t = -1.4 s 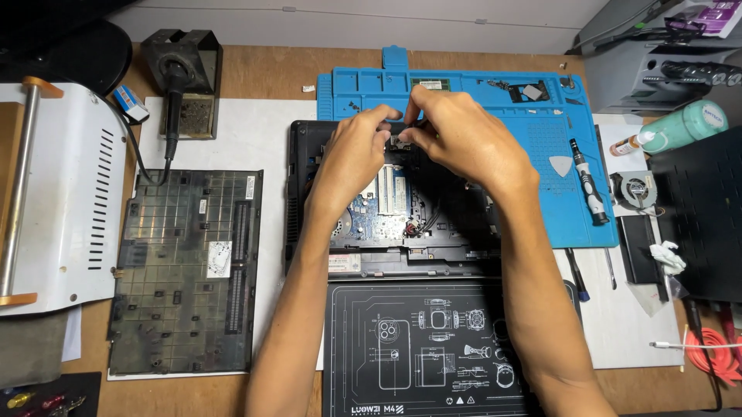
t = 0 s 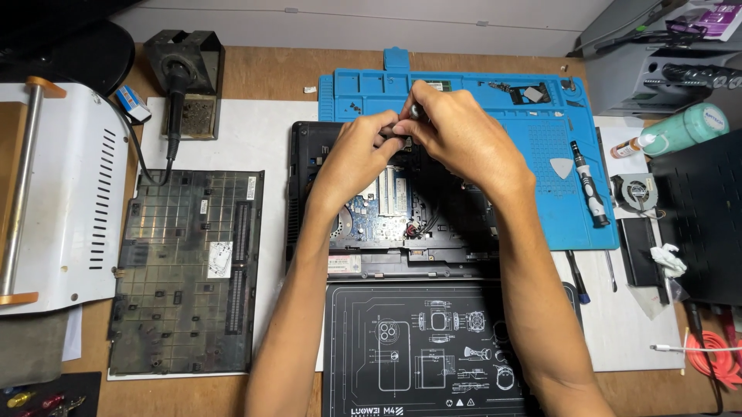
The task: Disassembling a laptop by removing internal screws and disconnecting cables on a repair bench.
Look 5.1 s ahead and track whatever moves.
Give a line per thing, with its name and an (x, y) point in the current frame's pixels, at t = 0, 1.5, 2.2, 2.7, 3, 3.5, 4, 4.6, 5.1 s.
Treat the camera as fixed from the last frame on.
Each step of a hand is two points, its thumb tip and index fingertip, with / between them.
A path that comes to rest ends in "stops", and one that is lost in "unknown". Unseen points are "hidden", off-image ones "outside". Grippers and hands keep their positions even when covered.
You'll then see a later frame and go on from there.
left hand: (398, 145)/(405, 140) (424, 137)/(418, 133) (413, 130)/(405, 121) (418, 140)/(425, 119) (411, 134)/(399, 127) (416, 138)/(415, 119) (424, 140)/(420, 134) (421, 140)/(414, 136) (417, 135)/(403, 125)
right hand: (403, 129)/(410, 123) (397, 108)/(404, 108) (398, 105)/(410, 108) (404, 103)/(409, 107) (404, 102)/(414, 105) (408, 101)/(411, 104) (400, 106)/(408, 107) stops

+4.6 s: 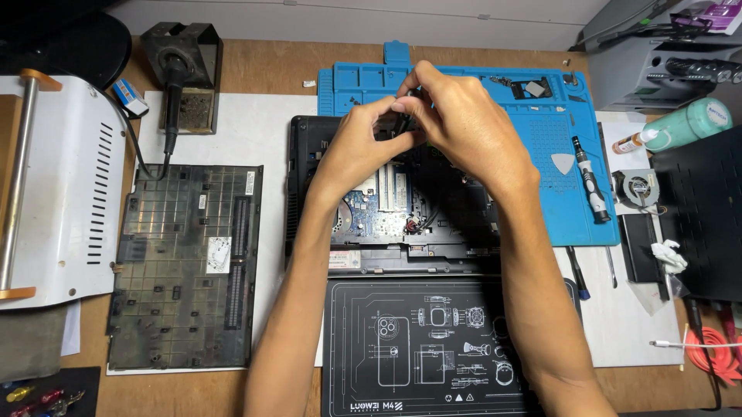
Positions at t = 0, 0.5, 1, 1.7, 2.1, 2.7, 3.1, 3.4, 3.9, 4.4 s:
silver precision screwdriver: (410, 109) (410, 109) (409, 109) (410, 109) (410, 108) (405, 108) (396, 100) (390, 97) (365, 79) (365, 78)
left hand: (421, 134)/(414, 130) (417, 129)/(403, 119) (412, 132)/(403, 120) (410, 132)/(403, 126) (412, 131)/(405, 120) (405, 124)/(404, 123) (402, 116)/(402, 107) (397, 109)/(400, 97) (372, 83)/(372, 71) (372, 80)/(371, 70)
right hand: (401, 99)/(409, 102) (396, 100)/(408, 102) (402, 100)/(408, 99) (398, 100)/(407, 100) (397, 102)/(408, 101) (391, 98)/(403, 98) (408, 84)/(424, 85) (413, 85)/(425, 89) (420, 113)/(425, 100) (434, 98)/(438, 104)

